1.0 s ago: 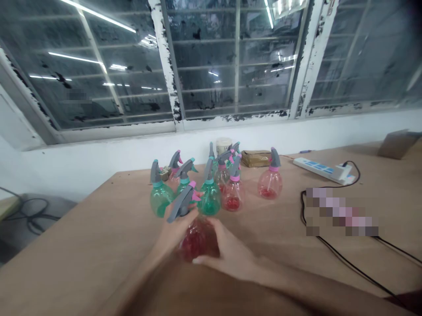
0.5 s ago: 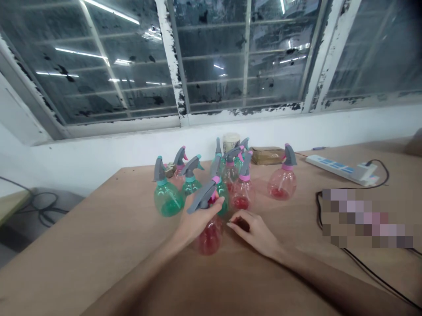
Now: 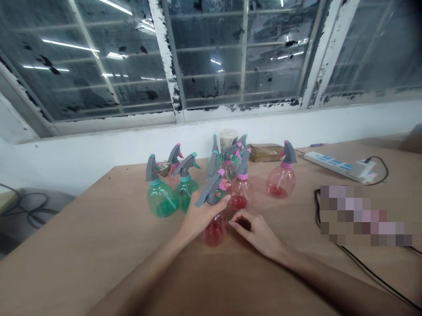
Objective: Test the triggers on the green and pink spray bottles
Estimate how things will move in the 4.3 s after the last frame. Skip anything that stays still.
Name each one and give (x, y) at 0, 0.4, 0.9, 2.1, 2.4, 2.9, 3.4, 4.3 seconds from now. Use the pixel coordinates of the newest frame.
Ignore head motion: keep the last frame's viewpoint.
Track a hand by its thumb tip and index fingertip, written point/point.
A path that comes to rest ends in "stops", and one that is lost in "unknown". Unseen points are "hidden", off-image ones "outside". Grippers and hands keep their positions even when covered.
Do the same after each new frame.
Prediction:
pink spray bottle with gray head: (210, 227) (214, 222) (214, 223) (215, 228) (214, 227) (215, 232) stops
right hand: (233, 223)/(234, 227) (235, 223)/(234, 227) (237, 220)/(236, 221) (239, 218)/(239, 210) (238, 219)/(238, 215) (238, 220)/(237, 216) (238, 223)/(235, 222) (235, 236)/(229, 231)

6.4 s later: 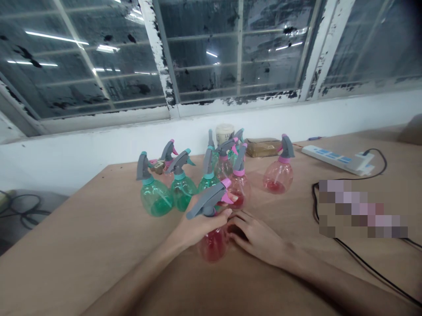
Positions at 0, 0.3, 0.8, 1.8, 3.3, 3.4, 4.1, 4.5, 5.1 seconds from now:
pink spray bottle with gray head: (213, 235) (213, 239) (213, 234) (273, 186) (262, 182) (262, 182) (262, 182) (259, 176) (257, 167)
pink spray bottle with gray head: (279, 174) (279, 174) (279, 174) (279, 174) (280, 166) (285, 167) (283, 215) (271, 205) (267, 190)
right hand: (232, 234)/(228, 231) (232, 235)/(228, 231) (232, 250)/(224, 214) (263, 200)/(277, 181) (273, 167)/(275, 158) (276, 167)/(279, 159) (277, 207)/(285, 186) (262, 199)/(271, 183) (261, 183)/(273, 171)

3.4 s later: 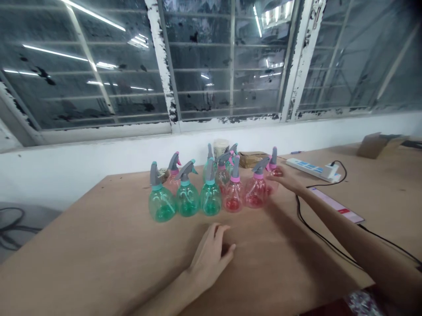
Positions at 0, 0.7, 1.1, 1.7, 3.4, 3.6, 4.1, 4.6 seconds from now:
pink spray bottle with gray head: (256, 189) (256, 189) (253, 183) (251, 176) stops
pink spray bottle with gray head: (273, 175) (273, 208) (264, 202) (261, 192) (263, 223) (259, 222) (260, 221) (252, 214)
left hand: (230, 247)/(231, 231) (229, 247)/(231, 231) (229, 248)/(231, 232) (229, 249)/(233, 239) (222, 239)/(226, 234) stops
right hand: (266, 176)/(268, 169) (269, 207)/(274, 190) (257, 201)/(264, 189) (255, 188)/(264, 179) (249, 203)/(242, 191) (250, 202)/(244, 195) (250, 207)/(244, 201) (238, 195)/(237, 196)

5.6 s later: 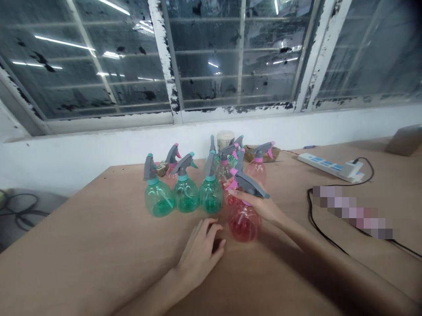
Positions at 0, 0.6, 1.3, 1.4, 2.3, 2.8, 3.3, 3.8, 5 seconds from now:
pink spray bottle with gray head: (245, 217) (247, 218) (235, 220) stops
right hand: (232, 191)/(232, 187) (235, 193)/(235, 189) (224, 192)/(221, 191) (223, 193)/(221, 192) (219, 197)/(216, 188) (220, 201)/(217, 186) (219, 194)/(223, 194) (220, 191)/(217, 186) (220, 193)/(220, 191)

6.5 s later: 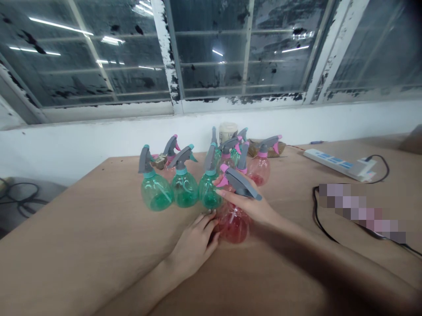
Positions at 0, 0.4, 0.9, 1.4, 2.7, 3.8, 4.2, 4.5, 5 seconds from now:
pink spray bottle with gray head: (234, 217) (235, 219) (236, 224) (277, 209) (293, 181) stops
pink spray bottle with gray head: (242, 169) (242, 169) (242, 169) (242, 169) (242, 169) (246, 206) (251, 217) (247, 218) (252, 208)
right hand: (220, 192)/(217, 182) (221, 190)/(224, 193) (222, 196)/(219, 187) (268, 179)/(271, 175) (294, 198)/(297, 184) (237, 184)/(239, 163) (249, 192)/(249, 192) (246, 195)/(252, 193) (246, 186)/(248, 186)

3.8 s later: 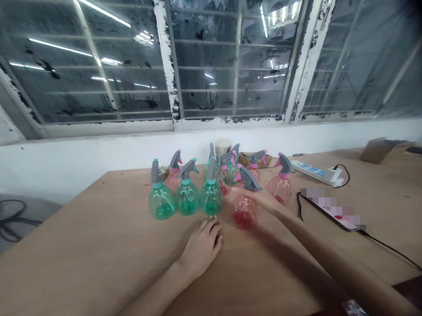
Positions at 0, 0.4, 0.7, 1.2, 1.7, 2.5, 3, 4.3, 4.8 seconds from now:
pink spray bottle with gray head: (245, 206) (249, 214) (246, 216) (249, 208) (255, 213) (255, 212) (254, 210) (237, 205) (239, 204)
right hand: (236, 189)/(236, 172) (246, 196)/(246, 197) (244, 199)/(248, 197) (243, 192)/(245, 191) (246, 197)/(248, 195) (247, 190)/(250, 190) (248, 193)/(244, 187) (228, 181)/(228, 178) (230, 181)/(234, 185)

